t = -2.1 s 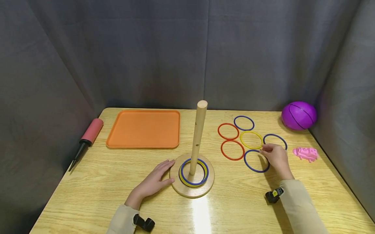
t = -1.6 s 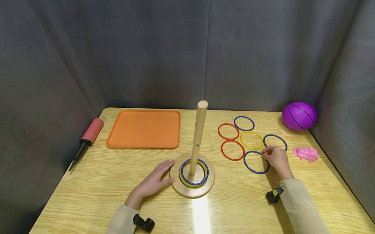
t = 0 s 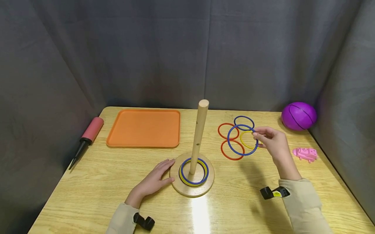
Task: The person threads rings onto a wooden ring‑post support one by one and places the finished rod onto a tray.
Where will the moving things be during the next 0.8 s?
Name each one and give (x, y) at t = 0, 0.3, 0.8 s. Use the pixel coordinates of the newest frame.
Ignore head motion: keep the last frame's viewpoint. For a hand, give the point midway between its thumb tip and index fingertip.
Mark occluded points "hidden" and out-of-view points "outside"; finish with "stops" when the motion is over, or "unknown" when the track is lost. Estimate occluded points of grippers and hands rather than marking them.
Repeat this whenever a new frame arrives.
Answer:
blue plastic ring: (243, 140) (239, 134) (233, 123)
right hand: (249, 131) (246, 125) (243, 112)

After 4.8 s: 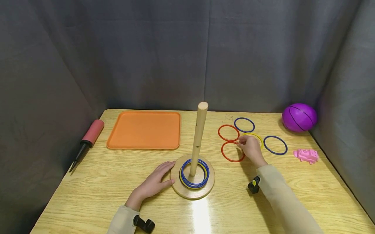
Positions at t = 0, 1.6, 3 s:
red plastic ring: (233, 151) (224, 144) hidden

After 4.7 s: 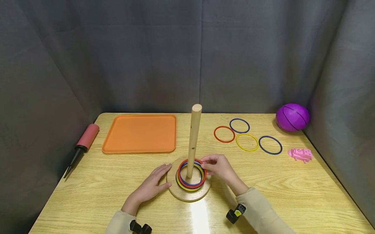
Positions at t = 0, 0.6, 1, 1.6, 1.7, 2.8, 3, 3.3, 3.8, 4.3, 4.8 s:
blue plastic ring: (270, 145) (270, 145) (270, 145) (270, 145) (270, 145) (270, 145) (269, 145) (267, 148) (266, 150) (266, 150) (265, 137)
right hand: (201, 161) (202, 160) (213, 148) (239, 135) (245, 134) (271, 138) (271, 140) (270, 142) (270, 145) (270, 143) (270, 130)

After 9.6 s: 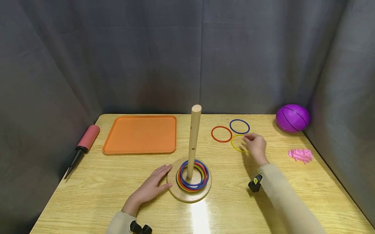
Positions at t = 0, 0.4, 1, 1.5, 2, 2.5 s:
yellow plastic ring: (242, 144) (242, 144) (242, 145) (242, 146) (238, 136) hidden
right hand: (241, 135) (248, 136) (250, 142) (248, 140) (247, 131) unknown

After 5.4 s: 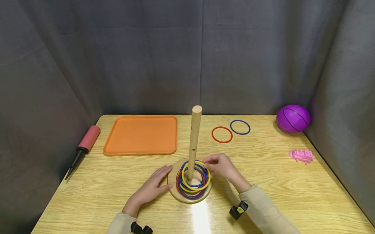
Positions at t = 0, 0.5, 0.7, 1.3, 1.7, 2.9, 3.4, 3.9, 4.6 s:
red plastic ring: (222, 135) (222, 135) (222, 135) (222, 135) (222, 135) (221, 138) (221, 140) (222, 144) hidden
right hand: (203, 162) (207, 155) (212, 147) (224, 132) (228, 131) (228, 135) stops

